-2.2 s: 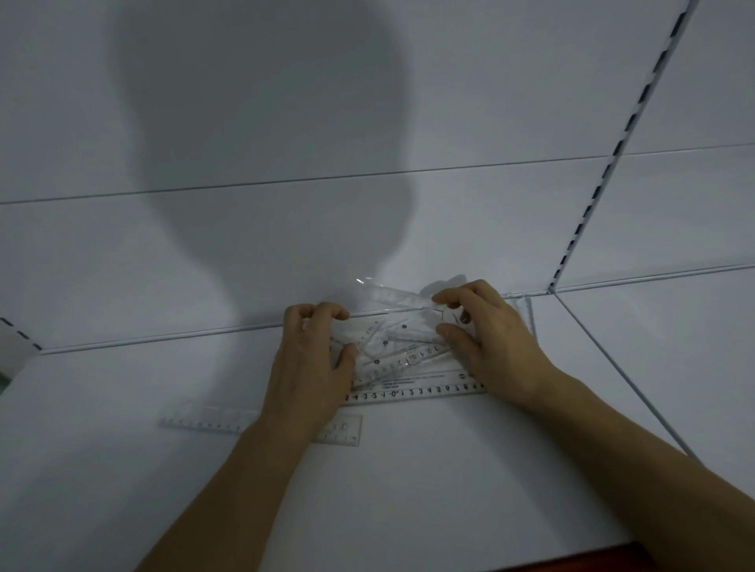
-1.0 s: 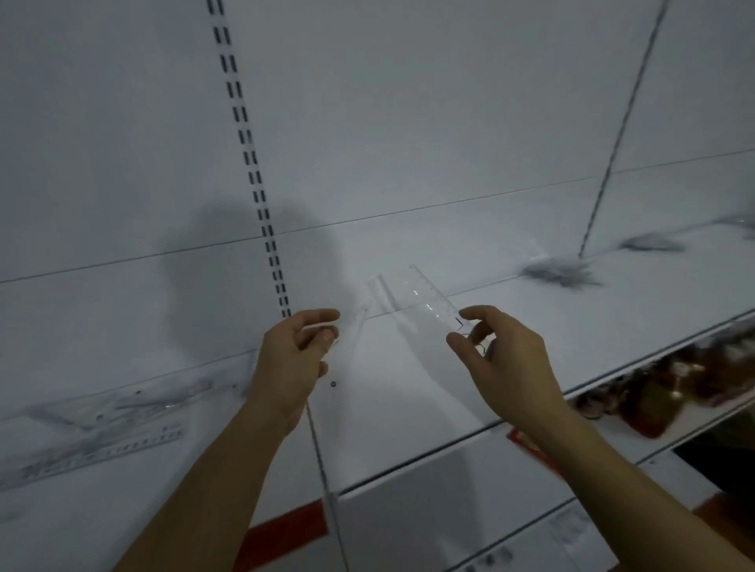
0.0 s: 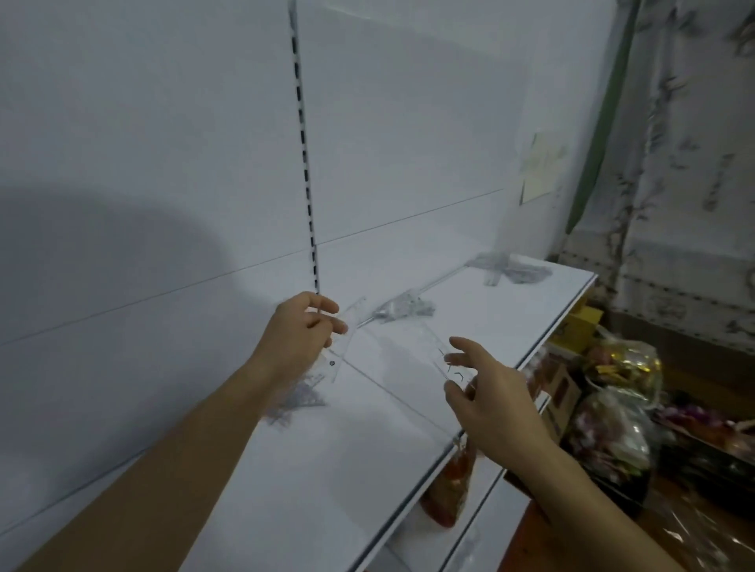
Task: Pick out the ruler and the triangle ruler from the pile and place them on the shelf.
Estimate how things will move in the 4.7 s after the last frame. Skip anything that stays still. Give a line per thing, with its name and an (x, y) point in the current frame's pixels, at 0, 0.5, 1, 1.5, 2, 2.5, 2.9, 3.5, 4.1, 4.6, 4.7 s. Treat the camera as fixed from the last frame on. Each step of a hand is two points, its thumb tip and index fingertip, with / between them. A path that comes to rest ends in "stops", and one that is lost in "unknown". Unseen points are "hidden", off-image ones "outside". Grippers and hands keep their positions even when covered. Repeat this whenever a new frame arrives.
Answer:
clear triangle ruler: (339, 336) (416, 292) hidden hidden hidden hidden hidden hidden hidden hidden hidden
clear ruler with faint markings: (439, 351) (479, 298) (492, 272) (503, 260) hidden hidden hidden hidden hidden hidden hidden
left hand: (319, 326)/(334, 315) (412, 303)/(405, 288) (424, 292)/(418, 276) (472, 286)/(462, 275) (408, 305)/(384, 293) outside unknown
right hand: (448, 381)/(450, 336) (493, 321)/(490, 294) (504, 289)/(496, 272) (512, 266)/(507, 258) (452, 306)/(431, 291) outside/(201, 541) unknown

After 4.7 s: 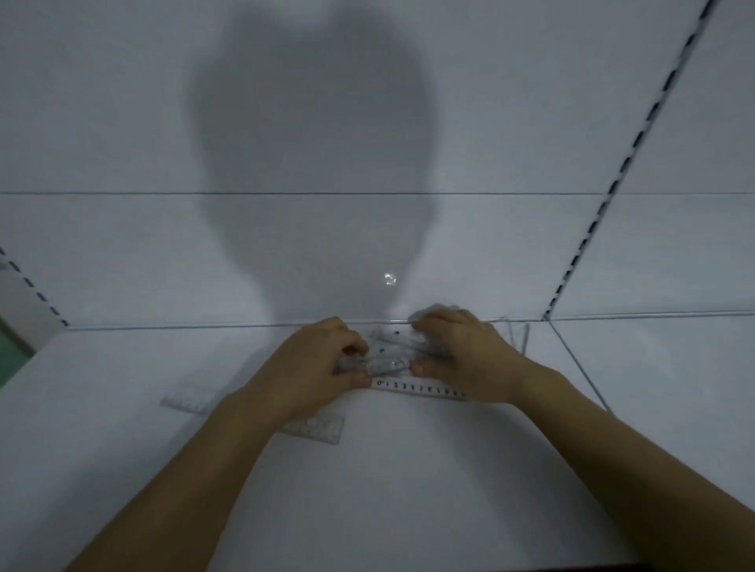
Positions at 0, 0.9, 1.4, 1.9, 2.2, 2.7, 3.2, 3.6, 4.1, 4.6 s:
clear triangle ruler: (354, 357) (347, 307) (582, 333) outside outside outside outside outside outside hidden
clear triangle ruler: (403, 340) (425, 282) (705, 334) outside outside outside outside hidden hidden hidden
left hand: (375, 378)/(368, 350) (339, 319)/(347, 300) (589, 365)/(575, 304) outside outside outside outside outside outside outside
right hand: (406, 367)/(411, 326) (458, 294)/(442, 283) (748, 373)/(751, 324) outside outside outside outside outside outside outside

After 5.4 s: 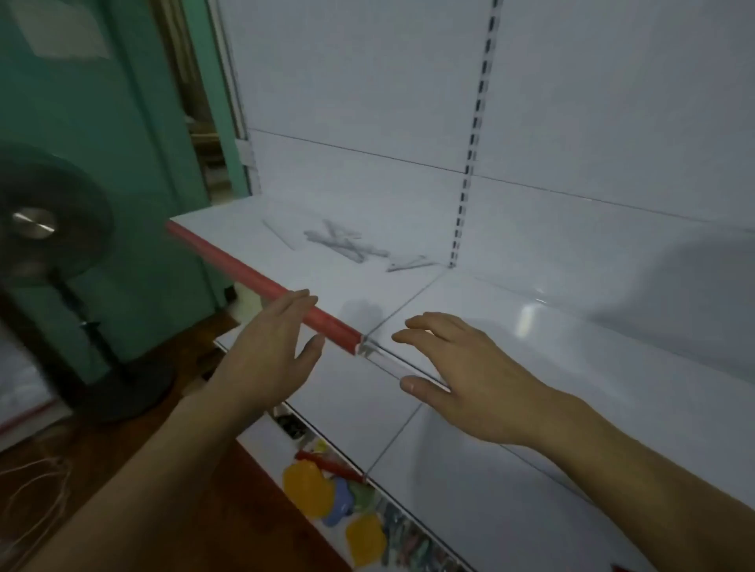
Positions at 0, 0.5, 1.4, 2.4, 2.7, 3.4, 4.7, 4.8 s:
clear ruler with faint markings: hidden hidden (345, 237) (357, 223) (442, 262) outside outside outside
clear triangle ruler: hidden hidden (376, 248) (426, 241) (539, 325) outside hidden hidden
left hand: (322, 334)/(314, 292) (241, 263)/(244, 238) (338, 246)/(353, 235) (347, 208)/(346, 218) (414, 240)/(394, 264) (716, 353)/(699, 378) outside outside
right hand: (401, 376)/(392, 329) (299, 283)/(294, 258) (362, 254)/(372, 248) (420, 250)/(420, 246) (527, 344)/(537, 325) outside outside outside

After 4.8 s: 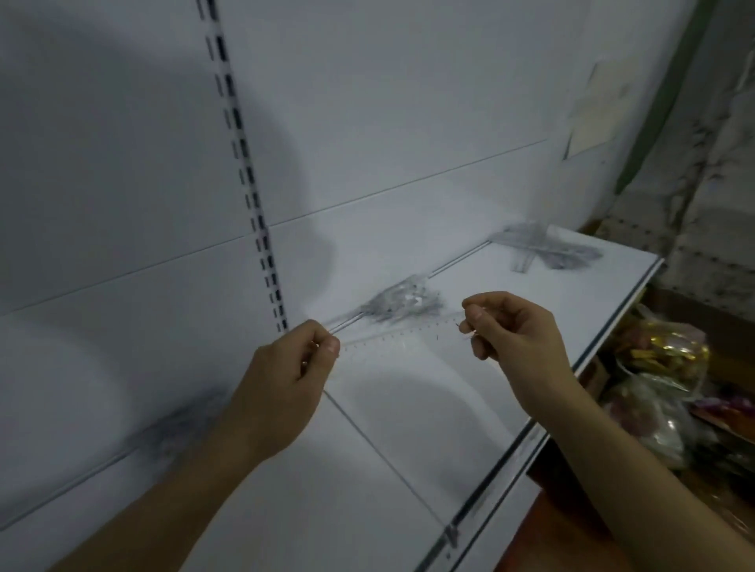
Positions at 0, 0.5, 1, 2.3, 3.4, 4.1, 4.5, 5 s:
clear ruler with faint markings: (401, 335) (576, 245) (568, 235) hidden hidden hidden hidden hidden
left hand: (333, 340)/(329, 365) (516, 289)/(523, 282) (513, 290)/(513, 285) unknown
right hand: (473, 309)/(464, 309) (613, 252)/(611, 247) (579, 249)/(577, 232) unknown

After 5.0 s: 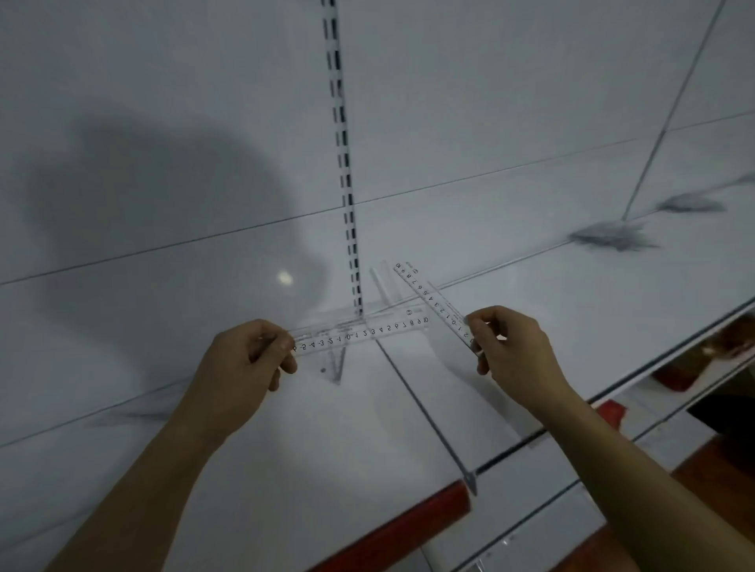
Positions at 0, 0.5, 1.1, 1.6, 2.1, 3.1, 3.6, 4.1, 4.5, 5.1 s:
clear ruler with black numbers: (357, 334) (615, 271) outside outside outside hidden hidden hidden hidden hidden
clear ruler with black numbers: (438, 307) outside outside outside outside hidden hidden hidden hidden hidden
left hand: (284, 339)/(291, 353) (635, 317)/(629, 308) outside outside outside outside/(736, 178) (685, 248)/(646, 238) (707, 477)/(644, 474) (431, 545)/(331, 553) (255, 379)/(202, 359)
right hand: (476, 319)/(467, 327) outside outside outside outside outside outside outside (584, 498)/(518, 500) (362, 353)/(334, 322)

